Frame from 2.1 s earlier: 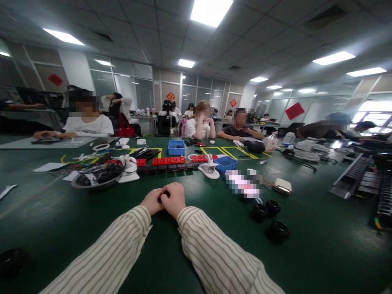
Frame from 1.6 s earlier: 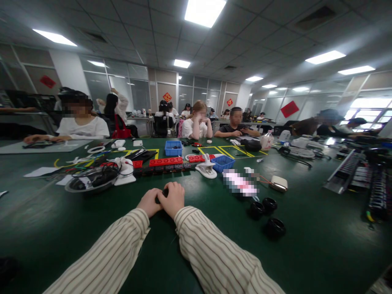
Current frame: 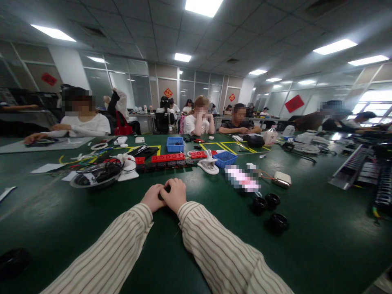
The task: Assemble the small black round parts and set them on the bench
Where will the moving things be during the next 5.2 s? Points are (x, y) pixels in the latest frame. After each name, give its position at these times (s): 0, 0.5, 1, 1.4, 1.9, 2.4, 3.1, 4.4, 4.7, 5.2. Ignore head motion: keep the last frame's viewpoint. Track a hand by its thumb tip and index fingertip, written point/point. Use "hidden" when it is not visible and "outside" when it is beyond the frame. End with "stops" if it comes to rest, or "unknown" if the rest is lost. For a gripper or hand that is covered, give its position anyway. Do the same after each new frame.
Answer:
right hand: (163, 189)/(166, 188) (164, 187)/(168, 185) (162, 190)/(163, 190) (161, 189)/(165, 186) (161, 191)/(162, 191) (160, 188)/(163, 188) (161, 189)/(163, 188) (162, 194)/(163, 195) (162, 193)/(163, 193) (162, 192)/(164, 190)

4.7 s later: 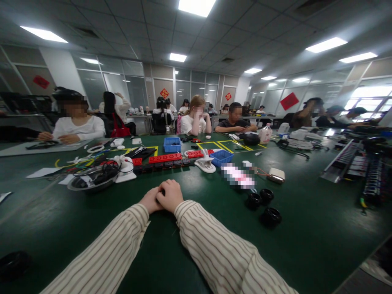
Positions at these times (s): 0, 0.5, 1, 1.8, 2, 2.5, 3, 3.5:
black round threaded part: hidden (157, 196) (158, 198) (159, 197) (158, 196) (156, 196) (164, 195) (166, 194)
small black round cap nut: (163, 192) (163, 190) (163, 189) (164, 188) (165, 189) (164, 191) (181, 181) (190, 185)
left hand: (167, 204)/(169, 193) (164, 201)/(165, 194) (165, 203)/(165, 192) (165, 202)/(165, 188) (164, 200)/(164, 191) (163, 201)/(165, 194) (167, 200)/(166, 193) (167, 204)/(159, 187)
right hand: (159, 193)/(161, 192) (159, 191)/(162, 190) (160, 190)/(163, 189) (161, 188)/(163, 188) (161, 189)/(163, 188) (159, 192)/(164, 189) (177, 180)/(179, 177) (185, 185)/(188, 181)

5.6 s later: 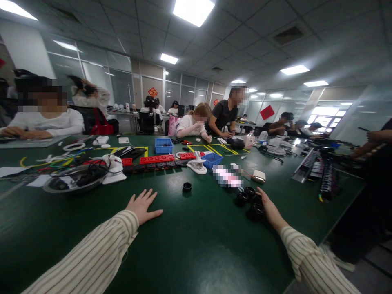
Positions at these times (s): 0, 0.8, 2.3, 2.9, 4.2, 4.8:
small black round cap nut: (187, 188) (187, 188) hidden (290, 203) hidden hidden

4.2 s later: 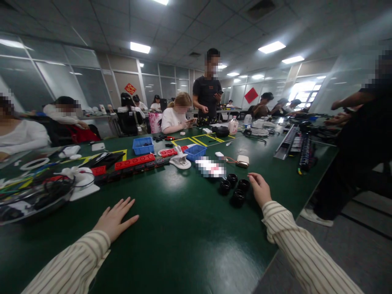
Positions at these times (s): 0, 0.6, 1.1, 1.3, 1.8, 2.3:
right hand: (250, 177)/(248, 175) (255, 191)/(256, 186) (114, 284)/(110, 267) (87, 269)/(91, 249) (85, 272)/(92, 254) (84, 280)/(91, 258)

